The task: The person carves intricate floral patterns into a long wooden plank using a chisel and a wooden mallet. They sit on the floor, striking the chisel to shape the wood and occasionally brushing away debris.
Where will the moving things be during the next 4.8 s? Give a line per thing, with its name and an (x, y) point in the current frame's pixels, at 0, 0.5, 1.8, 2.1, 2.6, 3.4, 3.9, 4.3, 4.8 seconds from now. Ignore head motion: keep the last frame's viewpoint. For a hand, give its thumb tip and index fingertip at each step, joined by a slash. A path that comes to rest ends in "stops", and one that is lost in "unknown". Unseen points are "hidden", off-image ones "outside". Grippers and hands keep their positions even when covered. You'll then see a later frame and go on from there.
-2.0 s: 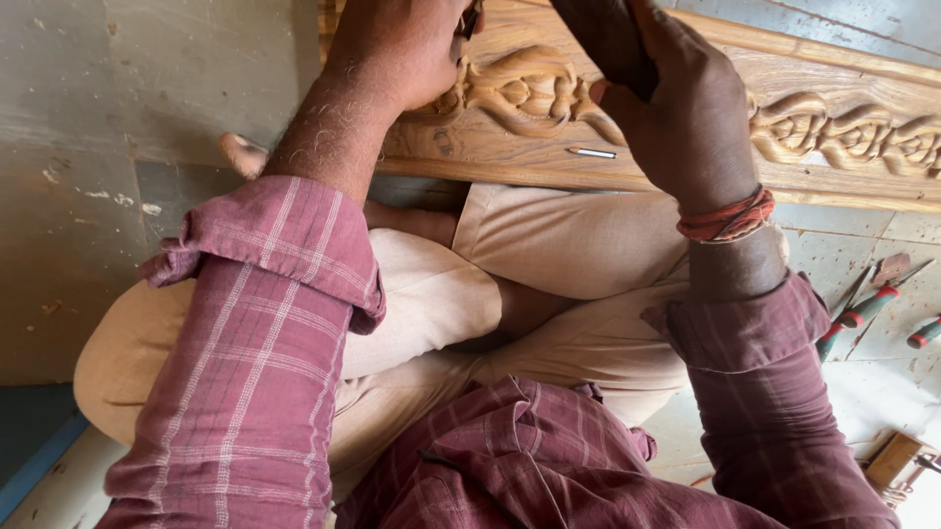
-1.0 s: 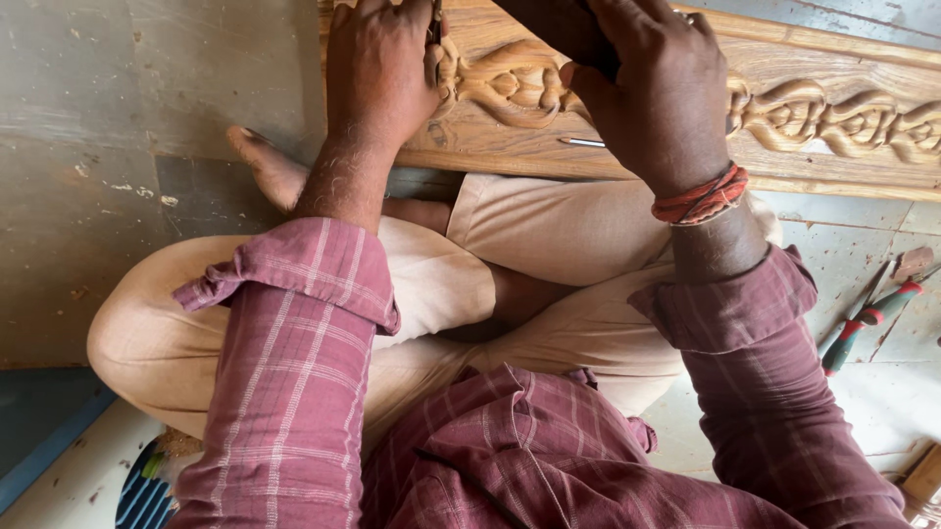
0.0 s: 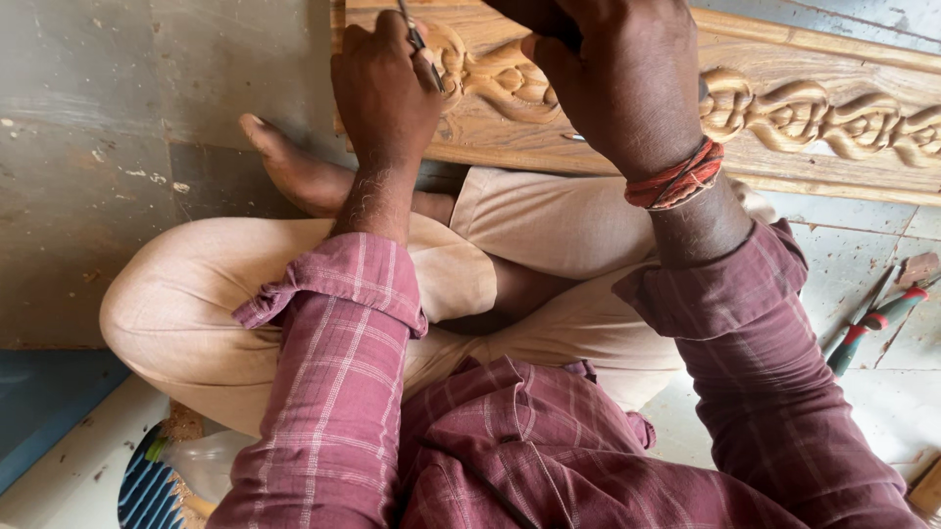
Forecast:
thin metal chisel: (415, 35) (397, 41) (378, 75) (385, 81) (396, 62) (416, 63) outside (536, 86) (519, 79)
dark flat wooden mallet: (522, 6) (552, 19) (389, 34) (369, 52) (358, 32) (510, 26) (612, 92) (673, 82) (646, 85)
left hand: (411, 56)/(403, 39) (399, 56)/(388, 34) (396, 70)/(370, 65) (400, 66)/(382, 69) (416, 65)/(399, 70) (429, 60)/(396, 38) outside/(463, 12) (572, 79)/(562, 81) (563, 77)/(554, 83)
right hand: (536, 47)/(549, 18) (553, 72)/(576, 22) (458, 79)/(443, 1) (406, 51)/(357, 20) (443, 44)/(388, 8) (539, 77)/outside (607, 105)/(593, 106) (648, 102)/(640, 102) (616, 108)/(621, 96)

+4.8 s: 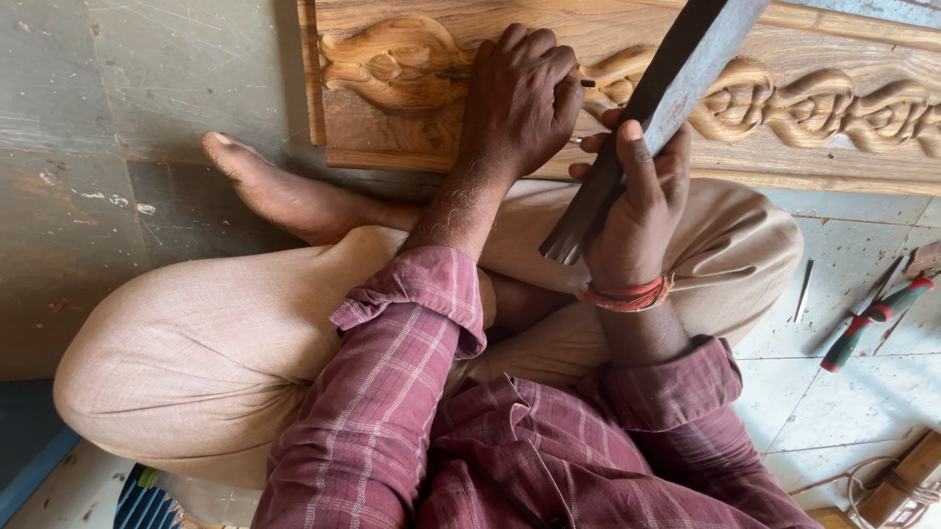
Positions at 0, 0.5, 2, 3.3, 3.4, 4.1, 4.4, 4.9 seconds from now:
thin metal chisel: (522, 78) (518, 76) (501, 74) (472, 62) (467, 53) (373, 49) (393, 58) (365, 106)
dark flat wooden mallet: (669, 96) (662, 97) (593, 86) (563, 85) (575, 84) (663, 117) (662, 118) (673, 118)
left hand: (572, 76)/(562, 82) (570, 73)/(560, 80) (550, 55)/(544, 74) (474, 24)/(487, 58) (457, 20)/(471, 59) (380, 41)/(371, 29) (415, 59)/(402, 47) (395, 93)/(376, 85)
right hand: (633, 123)/(639, 105) (622, 130)/(629, 108) (557, 164)/(642, 102) (576, 214)/(629, 126) (581, 220)/(635, 130) (638, 155)/(678, 95) (636, 158)/(680, 95) (631, 153)/(665, 98)

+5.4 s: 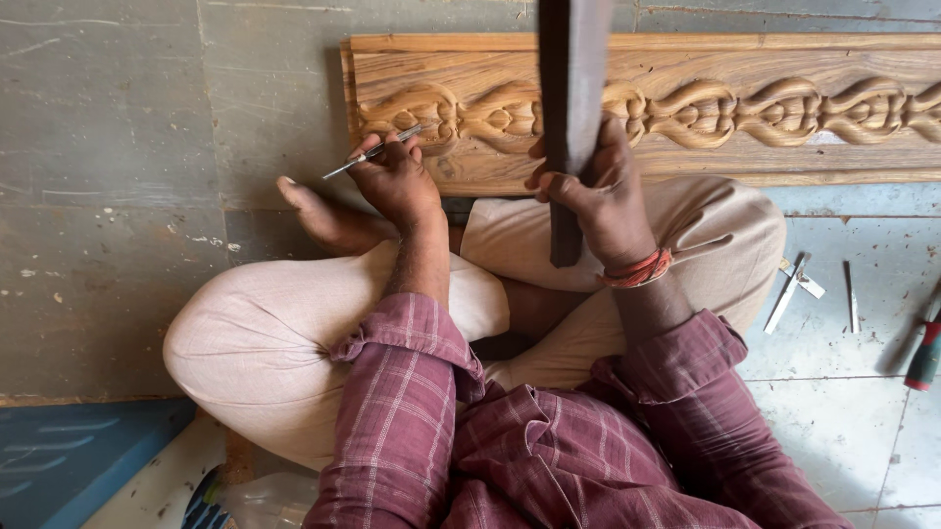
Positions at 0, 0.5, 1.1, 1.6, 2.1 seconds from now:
thin metal chisel: (372, 151) (385, 155) (362, 144) (354, 148) (353, 146)
dark flat wooden mallet: (570, 96) (369, 131) (313, 128) (309, 123) (304, 126)
left hand: (388, 137)/(376, 138) (400, 132)/(376, 128) (388, 128)/(359, 126) stops
right hand: (546, 175)/(567, 125) (426, 139)/(395, 83) (360, 117)/(317, 91) (349, 121)/(306, 87) (333, 113)/(299, 84)

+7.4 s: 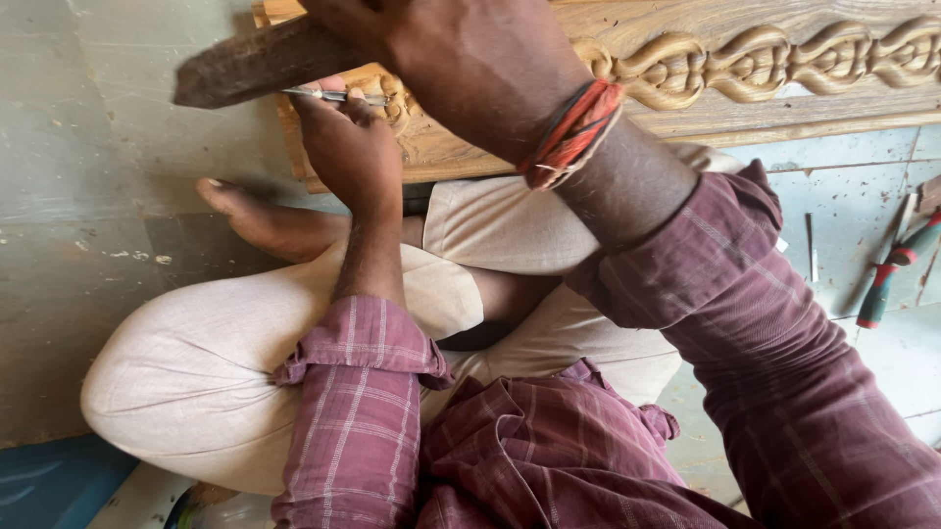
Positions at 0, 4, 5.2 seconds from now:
thin metal chisel: (337, 96) (389, 50) (369, 48)
dark flat wooden mallet: hidden (506, 85) (472, 77)
left hand: (351, 97)/(324, 84) (379, 60)/(382, 39) (361, 67)/(356, 49)

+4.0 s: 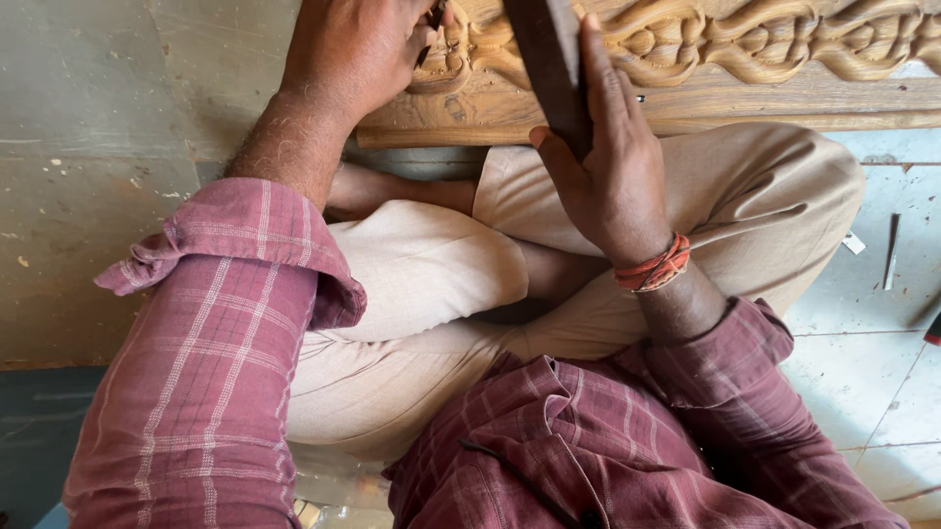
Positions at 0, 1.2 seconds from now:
thin metal chisel: (435, 18) (416, 16)
dark flat wooden mallet: (550, 51) (514, 43)
left hand: (425, 28)/(429, 5) (407, 36)/(403, 17)
right hand: (536, 135)/(596, 28) (534, 144)/(570, 26)

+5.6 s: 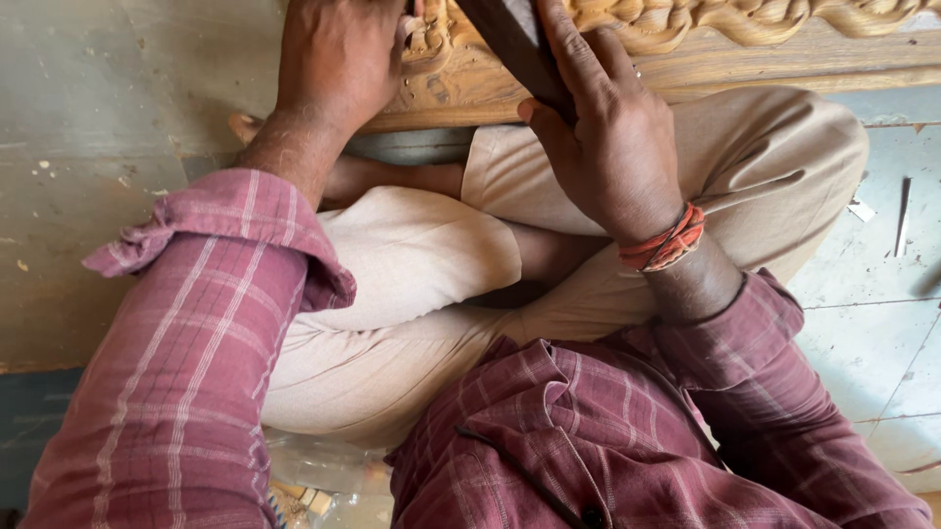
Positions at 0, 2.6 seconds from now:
dark flat wooden mallet: (512, 32) (591, 44)
right hand: (527, 108)/outside (553, 94)/(624, 0)

